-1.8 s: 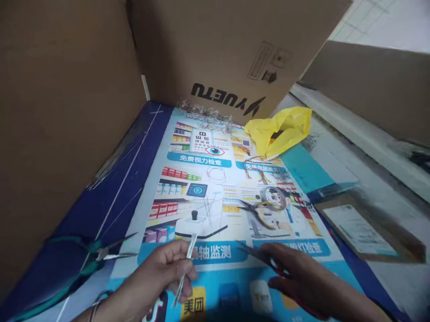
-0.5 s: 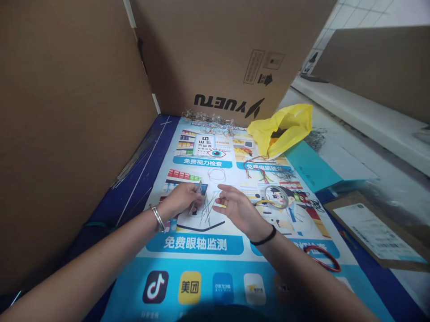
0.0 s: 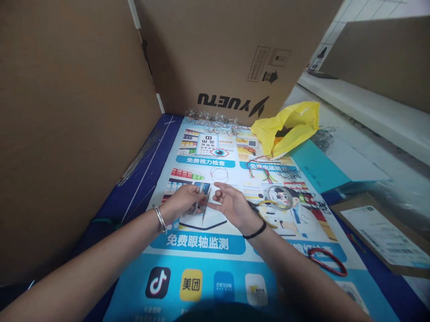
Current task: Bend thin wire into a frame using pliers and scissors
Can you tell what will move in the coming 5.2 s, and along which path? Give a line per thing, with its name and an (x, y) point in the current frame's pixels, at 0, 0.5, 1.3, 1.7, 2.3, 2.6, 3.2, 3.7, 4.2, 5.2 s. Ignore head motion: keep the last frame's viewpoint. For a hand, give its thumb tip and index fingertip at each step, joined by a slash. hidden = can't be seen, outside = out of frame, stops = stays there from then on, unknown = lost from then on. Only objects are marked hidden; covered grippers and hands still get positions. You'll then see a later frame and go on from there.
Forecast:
bundle of short straight wires: (198, 199) (203, 198) (206, 200) (203, 201) (202, 206) (201, 206) (202, 207) (201, 202) (190, 192) (199, 200)
left hand: (208, 194)/(204, 198) (207, 196)/(204, 198) (210, 199)/(210, 196) (209, 202)/(207, 198) (205, 202)/(206, 196) (206, 205)/(208, 200) (206, 206)/(207, 199) (206, 205)/(207, 199) (194, 194)/(198, 194) (200, 201)/(203, 205)
right hand: (222, 188)/(218, 184) (212, 201)/(213, 191) (212, 206)/(207, 191) (213, 205)/(205, 191) (208, 209)/(200, 200) (210, 212)/(201, 204) (210, 211)/(203, 200) (213, 202)/(212, 195) (209, 208)/(209, 209) (207, 202)/(204, 206)

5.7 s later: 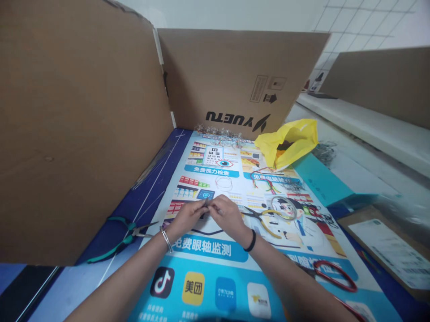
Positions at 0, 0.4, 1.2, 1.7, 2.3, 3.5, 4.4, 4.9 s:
left hand: (207, 208)/(210, 213) (208, 209)/(214, 206) (209, 214)/(210, 217) (208, 213)/(205, 221) (210, 214)/(208, 222) (210, 211)/(213, 214) (209, 211)/(215, 213) (208, 211)/(207, 215)
right hand: (212, 206)/(209, 210) (208, 208)/(207, 199) (206, 210)/(205, 212) (206, 209)/(205, 211) (207, 210)/(204, 212) (205, 208)/(205, 210) (207, 208)/(203, 210) (208, 207)/(206, 198)

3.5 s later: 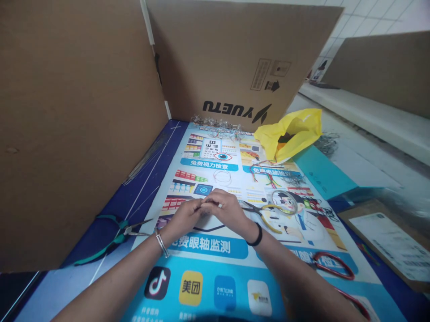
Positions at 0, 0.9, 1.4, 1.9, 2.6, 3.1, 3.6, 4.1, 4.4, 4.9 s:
red-handled scissors: (324, 267) (324, 267) (324, 267) (317, 272) (343, 274) (377, 263) (399, 237) (395, 195) (372, 192) (358, 194)
bundle of short straight wires: (202, 206) (201, 206) (201, 202) (211, 207) (292, 219) (343, 223) (365, 205) (378, 171) (375, 170) (364, 173)
left hand: (208, 208)/(211, 211) (207, 208)/(213, 209) (206, 208)/(205, 212) (219, 215)/(218, 217) (298, 225)/(292, 233) (352, 231)/(347, 225) (377, 207)/(373, 211) (385, 173)/(369, 171) (373, 176)/(358, 172) (383, 176)/(370, 171)
right hand: (203, 205)/(203, 207) (204, 205)/(201, 207) (205, 204)/(203, 194) (343, 294)/(323, 266) (338, 274)/(327, 250) (364, 256)/(354, 245) (389, 228)/(377, 225) (382, 185)/(375, 185) (361, 179)/(349, 180) (349, 179)/(335, 178)

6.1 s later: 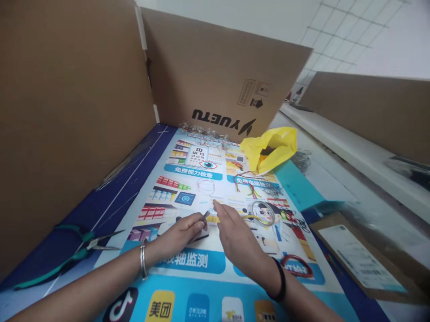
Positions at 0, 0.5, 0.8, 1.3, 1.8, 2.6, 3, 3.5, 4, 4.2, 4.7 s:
bundle of short straight wires: (204, 217) (202, 218) (199, 224) (200, 216) (195, 212) (195, 233) (195, 235) (195, 234) (195, 237) (194, 235) (191, 236)
left hand: (206, 223)/(201, 234) (202, 220)/(201, 231) (196, 226)/(200, 231) (192, 209)/(197, 210) (196, 209)/(199, 207) (186, 229)/(186, 234) (182, 230)/(187, 233) (178, 230)/(188, 228) (179, 236)/(179, 244) (177, 229)/(181, 231) (178, 234)/(176, 245)
right hand: (223, 226)/(212, 203) (211, 218)/(203, 202) (208, 228)/(198, 217) (211, 219)/(207, 221) (205, 218)/(204, 230) (207, 232)/(209, 242) (204, 236)/(206, 238) (206, 239)/(209, 242) (207, 248)/(209, 254) (215, 233)/(215, 241) (208, 234)/(206, 239)

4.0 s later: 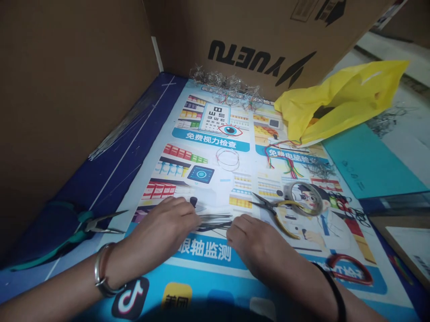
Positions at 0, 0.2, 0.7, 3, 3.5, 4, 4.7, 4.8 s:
red-handled scissors: (341, 271) (341, 271) (341, 271) (334, 279) (380, 278) (388, 252) (392, 264) (392, 264)
bundle of short straight wires: (214, 221) (213, 220) (210, 221) (209, 235) stops
left hand: (195, 224)/(196, 233) (193, 217)/(197, 218) (194, 223)/(192, 236) unknown
right hand: (231, 239)/(233, 245) (243, 223)/(242, 233) (233, 222)/(230, 228) (349, 314)/(343, 290) (386, 293)/(386, 277) (362, 258)/(358, 249) (221, 222)/(222, 225) (223, 215)/(223, 220)

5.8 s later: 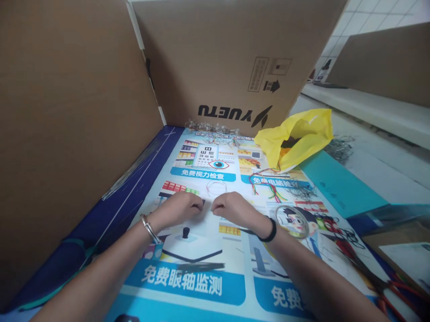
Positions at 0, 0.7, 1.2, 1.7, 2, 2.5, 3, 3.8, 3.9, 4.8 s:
single thin wire piece: (208, 203) (206, 199) (208, 194) (209, 194) (208, 196) (206, 198) (206, 197) (204, 199) (203, 200) (200, 198)
left hand: (197, 210)/(199, 216) (199, 205)/(201, 208) (207, 199)/(204, 201) (207, 199)/(206, 201) (204, 199)/(207, 203) (200, 198)/(203, 204) (201, 198)/(203, 203) (199, 202)/(200, 207) (199, 203)/(200, 207) (193, 199)/(195, 203)
right hand: (217, 210)/(214, 215) (214, 205)/(212, 208) (211, 194)/(213, 197) (212, 195)/(213, 198) (211, 199)/(212, 201) (210, 203)/(208, 204) (210, 202)/(208, 203) (208, 205)/(206, 207) (208, 206)/(206, 207) (203, 200)/(204, 202)

